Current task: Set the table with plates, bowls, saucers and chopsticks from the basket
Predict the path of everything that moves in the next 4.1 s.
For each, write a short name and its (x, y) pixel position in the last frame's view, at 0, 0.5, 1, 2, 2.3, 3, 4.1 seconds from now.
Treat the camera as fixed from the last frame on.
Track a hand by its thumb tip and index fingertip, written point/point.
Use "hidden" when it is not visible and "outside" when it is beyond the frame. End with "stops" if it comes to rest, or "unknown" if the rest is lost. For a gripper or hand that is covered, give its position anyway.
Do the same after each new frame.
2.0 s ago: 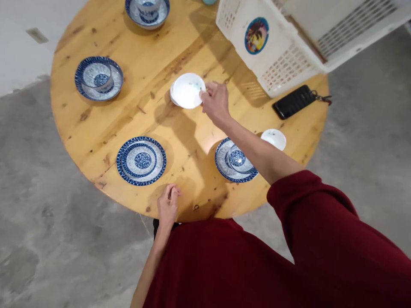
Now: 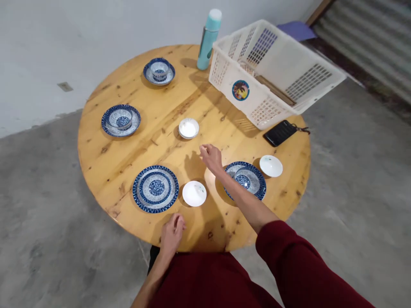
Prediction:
small white saucer: (188, 127) (174, 134) (160, 141) (125, 155) (116, 156) (108, 155) (125, 147)
left hand: (181, 217)/(184, 223) (167, 231)/(172, 233) (149, 234)/(155, 235) (73, 208)/(84, 207) (78, 164)/(88, 168) (106, 119)/(106, 125) (110, 117)/(112, 120)

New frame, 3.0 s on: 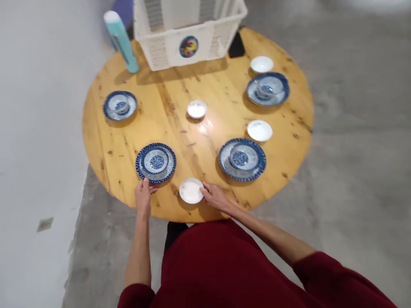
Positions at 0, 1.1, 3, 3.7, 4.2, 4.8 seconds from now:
small white saucer: (191, 191) (185, 174) stops
small white saucer: (197, 109) (197, 109) hidden (131, 138) stops
left hand: (147, 178)/(150, 183) (145, 175)/(146, 176) (122, 184)/(128, 187) (107, 137)/(114, 143) (106, 119)/(112, 127) (117, 137)/(122, 137)
right hand: (201, 190)/(203, 196) (193, 180)/(190, 183) unknown

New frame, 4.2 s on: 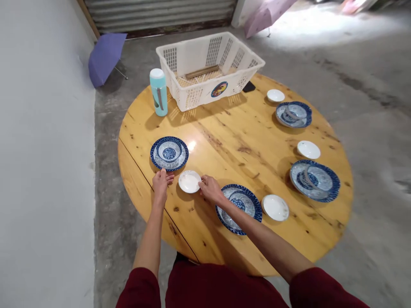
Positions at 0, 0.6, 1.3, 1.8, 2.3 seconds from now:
left hand: (165, 166)/(169, 173) (180, 184)/(183, 181) (180, 182)/(182, 180) (164, 178)/(165, 178) (171, 184)/(172, 181)
right hand: (201, 183)/(197, 182) (200, 185)/(197, 183) (198, 183)/(197, 181) (214, 211)/(208, 202) (213, 260)/(210, 255)

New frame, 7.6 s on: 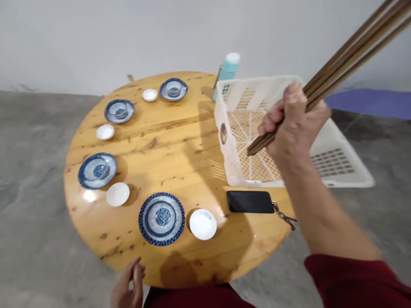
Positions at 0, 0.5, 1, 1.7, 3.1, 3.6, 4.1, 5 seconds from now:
bundle of brown chopsticks: (321, 86) (177, 160) (139, 199) (111, 265) (131, 258) (119, 277) (123, 265) (107, 269)
right hand: (283, 90)/(275, 107) (168, 163)/(172, 168) (118, 207)/(139, 210) (110, 292)/(118, 283) (130, 287)/(126, 273) (114, 298)/(109, 292) (116, 281)/(115, 275) (203, 196)/(206, 203)

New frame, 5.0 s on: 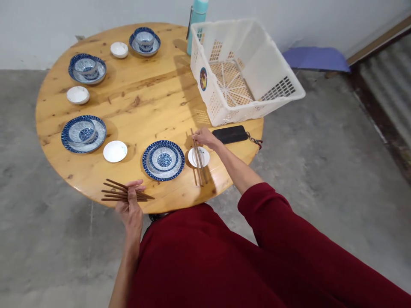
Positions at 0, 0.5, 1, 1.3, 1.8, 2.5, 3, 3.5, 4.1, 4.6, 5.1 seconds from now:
bundle of brown chopsticks: (127, 193) (129, 190) (132, 192) (118, 200) (39, 234) (29, 194) (52, 165) (52, 149) (48, 148) (44, 148) (43, 149)
pair of brown chopsticks: hidden hidden hidden hidden hidden (66, 178) (74, 168) (111, 152) (116, 154) (119, 155) (122, 156)
left hand: (130, 188)/(137, 184) (133, 185)/(139, 181) (134, 187)/(141, 185) (121, 193)/(132, 190) (47, 227)/(79, 218) (31, 189)/(53, 180) (52, 162)/(74, 160) (55, 148)/(76, 149) (51, 146)/(71, 148) (46, 145)/(67, 147) (46, 145)/(67, 147)

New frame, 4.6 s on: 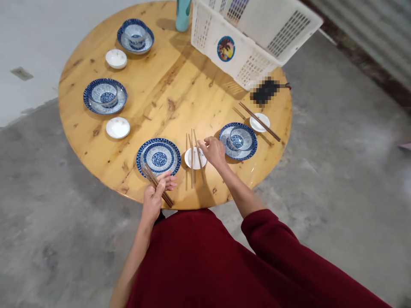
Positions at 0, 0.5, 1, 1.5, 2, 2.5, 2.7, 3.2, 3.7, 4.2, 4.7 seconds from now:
bundle of brown chopsticks: (158, 186) (158, 186) (155, 185) (128, 206) (68, 233) (47, 204) (14, 163) (47, 138) (73, 143) (82, 146) (85, 150)
pair of brown chopsticks: hidden hidden hidden hidden hidden (38, 182) (45, 137) (56, 127) (92, 119) (111, 124) (116, 126)
left hand: (165, 180)/(170, 173) (164, 180)/(170, 174) (160, 178)/(168, 172) (136, 194)/(153, 201) (74, 220)/(103, 213) (36, 187)/(65, 176) (14, 154)/(41, 146) (52, 129)/(71, 130) (79, 141)/(92, 149) (92, 138)/(97, 148) (99, 140)/(101, 148)
right hand: (198, 143)/(202, 143) (194, 153)/(197, 154) (187, 152)/(191, 152) (108, 192)/(131, 192) (41, 221)/(69, 218) (26, 166)/(49, 174) (41, 128)/(50, 136) (55, 126)/(55, 129) (94, 103)/(102, 116) (119, 110)/(123, 118) (125, 115)/(126, 122)

